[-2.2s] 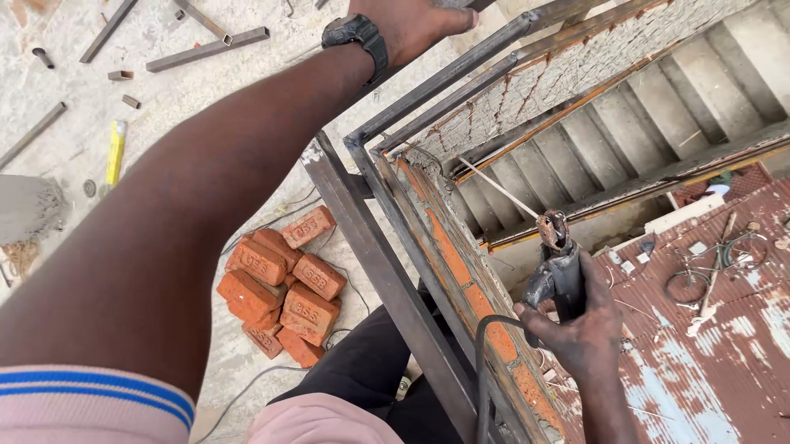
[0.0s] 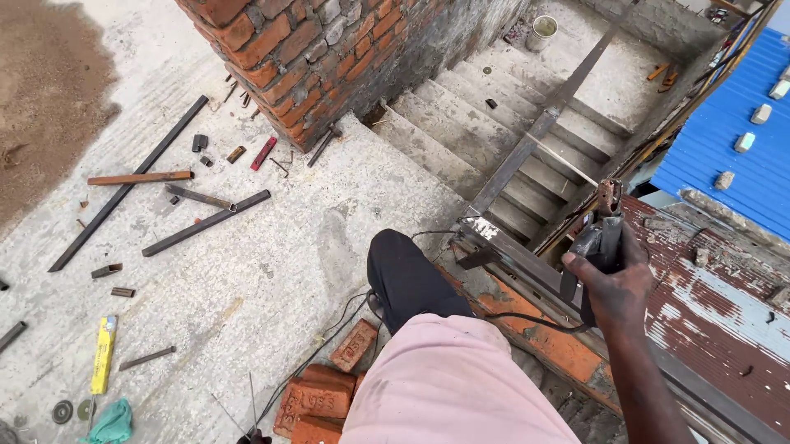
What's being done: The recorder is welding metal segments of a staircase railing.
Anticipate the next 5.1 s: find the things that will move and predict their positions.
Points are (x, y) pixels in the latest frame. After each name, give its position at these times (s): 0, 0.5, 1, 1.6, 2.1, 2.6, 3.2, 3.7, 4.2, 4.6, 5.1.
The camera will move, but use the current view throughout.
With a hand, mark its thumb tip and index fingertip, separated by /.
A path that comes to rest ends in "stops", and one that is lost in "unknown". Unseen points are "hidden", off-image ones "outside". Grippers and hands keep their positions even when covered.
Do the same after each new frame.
black electrode holder with welding rod: (602, 238) (464, 88) (494, 140) (188, 247) (174, 176) (287, 216) (290, 190) (293, 151) (340, 155) (409, 112) (424, 99)
pair of spare welding rods: hidden (250, 168) (303, 104) (360, 35) (377, 65) (398, 32) (468, 117) (510, 126) (544, 144) (542, 171) (541, 180)
right hand: (568, 260)/(613, 223) (435, 102)/(493, 87) (458, 125)/(519, 149) (211, 222)/(198, 234) (184, 159)/(176, 178) (291, 195)/(292, 222) (302, 162)/(292, 200) (311, 127)/(290, 162) (360, 126)/(335, 171) (434, 83)/(396, 130) (453, 76)/(407, 116)

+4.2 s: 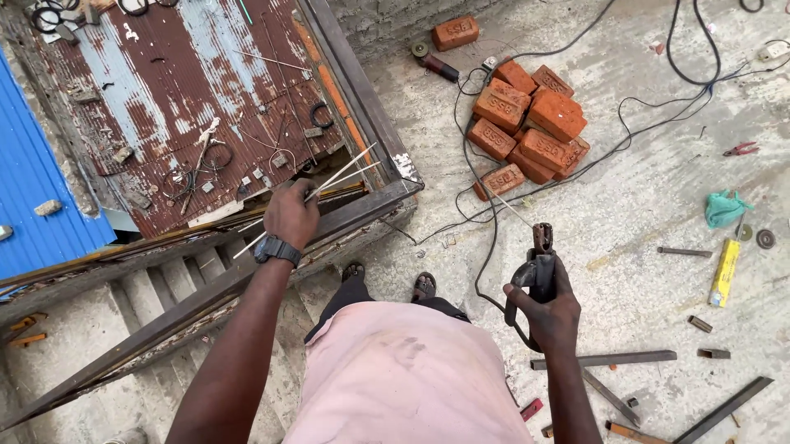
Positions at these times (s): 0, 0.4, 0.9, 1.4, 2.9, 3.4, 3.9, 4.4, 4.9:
black electrode holder with welding rod: (539, 266) (455, 271) (427, 285) (408, 262) (409, 266) (407, 264) (406, 262) (407, 262) (423, 268)
pair of spare welding rods: (309, 197) (319, 179) (324, 173) (315, 179) (325, 175) (327, 161) stops
left hand: (315, 196)/(312, 187) (325, 181)/(321, 171) (332, 172)/(332, 162) (322, 179)/(320, 177) (336, 174)/(331, 174) (339, 161)/(335, 155) stops
right hand: (507, 290)/(546, 257) (414, 293)/(476, 260) (381, 299)/(451, 277) (365, 284)/(434, 249) (366, 285)/(433, 252) (364, 283)/(433, 250) (365, 284)/(433, 248) (365, 282)/(434, 247) (385, 285)/(434, 257)

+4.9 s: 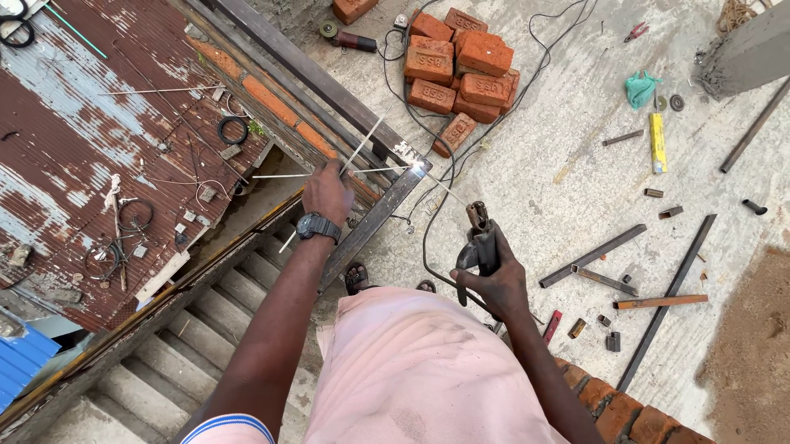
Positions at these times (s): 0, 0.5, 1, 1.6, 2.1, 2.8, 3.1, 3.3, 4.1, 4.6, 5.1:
black electrode holder with welding rod: (481, 244) (469, 248) (468, 248) (472, 248) (467, 245) (464, 245) (468, 243) (464, 243) stops
left hand: (348, 173)/(339, 165) (349, 173)/(340, 166) (350, 171)/(340, 167) (348, 173)/(341, 167) (361, 174)/(341, 164) (365, 167)/(340, 157) (367, 168)/(346, 172) (367, 169)/(345, 178) (367, 171)/(347, 177) (368, 173)/(348, 176) (367, 178)/(345, 188)
right hand: (455, 274)/(483, 230) (441, 281)/(486, 223) (441, 283)/(485, 224) (439, 278)/(488, 222) (437, 280)/(484, 221) (437, 282)/(480, 220) (438, 276)/(486, 220) (435, 280)/(480, 219) stops

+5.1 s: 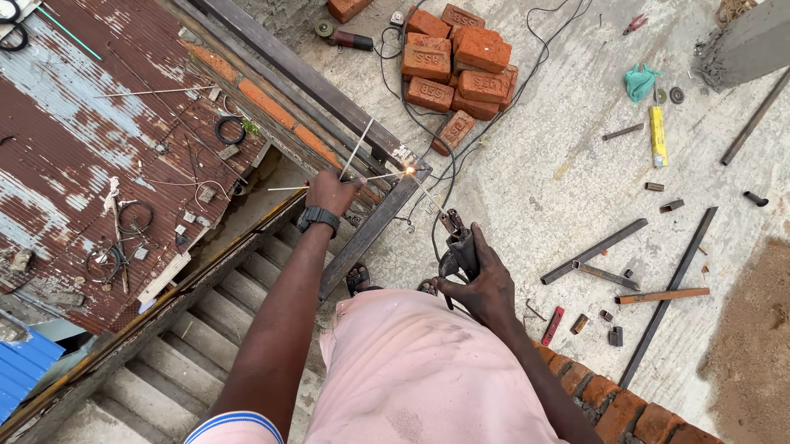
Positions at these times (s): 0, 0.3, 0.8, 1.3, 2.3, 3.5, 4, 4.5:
black electrode holder with welding rod: (460, 249) (467, 246) (461, 247) (468, 246) (475, 247) stops
pair of spare welding rods: (337, 183) (344, 203) (343, 206) (344, 203) stops
left hand: (365, 183)/(344, 193) (367, 193)/(349, 212) (371, 196)/(348, 219) (371, 193)/(346, 214) (381, 194)/(358, 205) (380, 187)/(359, 189) stops
right hand: (434, 288)/(478, 223) (437, 279)/(484, 222) (436, 283)/(480, 221) (437, 281)/(485, 223) (443, 278)/(493, 225) stops

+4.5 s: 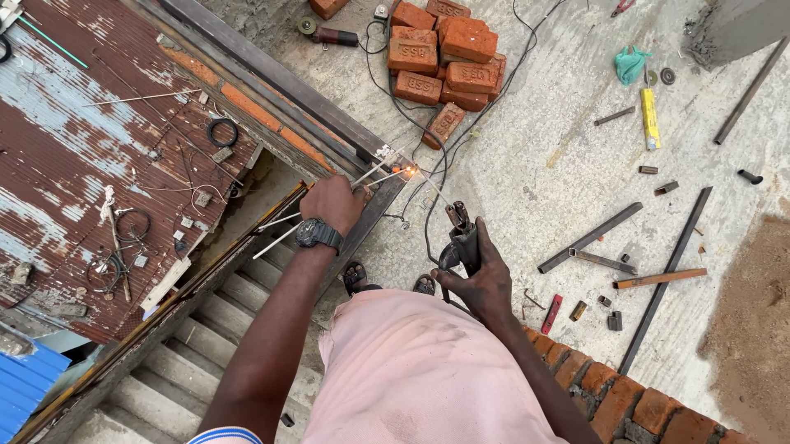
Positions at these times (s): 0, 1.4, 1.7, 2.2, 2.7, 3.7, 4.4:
pair of spare welding rods: (331, 203) (331, 200) (329, 202) (327, 206) (326, 206) (338, 221) (339, 216)
left hand: (367, 192)/(346, 197) (352, 194)/(339, 195) (354, 192)/(340, 189) (356, 195)/(340, 201) (357, 192)/(346, 196) (363, 207)/(352, 216) (361, 203)/(350, 204)

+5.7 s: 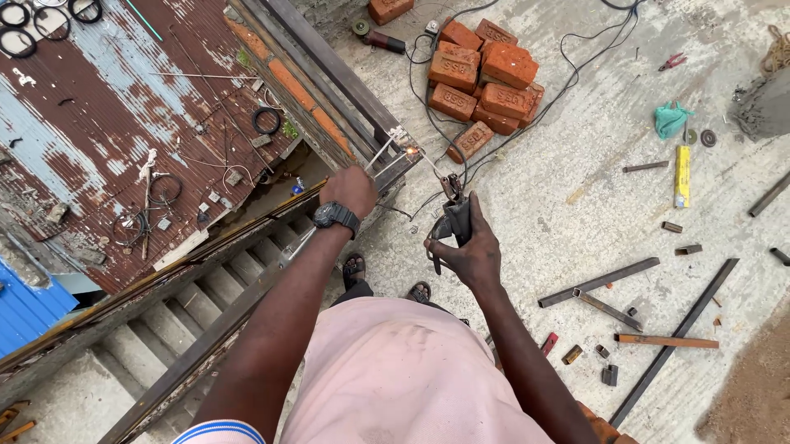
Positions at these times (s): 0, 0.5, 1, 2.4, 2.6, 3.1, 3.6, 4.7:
pair of spare welding rods: (344, 200) (347, 193) (335, 181) (343, 185) (345, 182) (340, 174) (340, 173) (343, 184)
left hand: (368, 182)/(360, 185) (368, 183)/(360, 186) (349, 173)/(342, 171) (366, 175)/(351, 181) (371, 173)/(360, 174) (370, 162)/(362, 167) (366, 161)/(362, 163) (366, 173)/(354, 174)

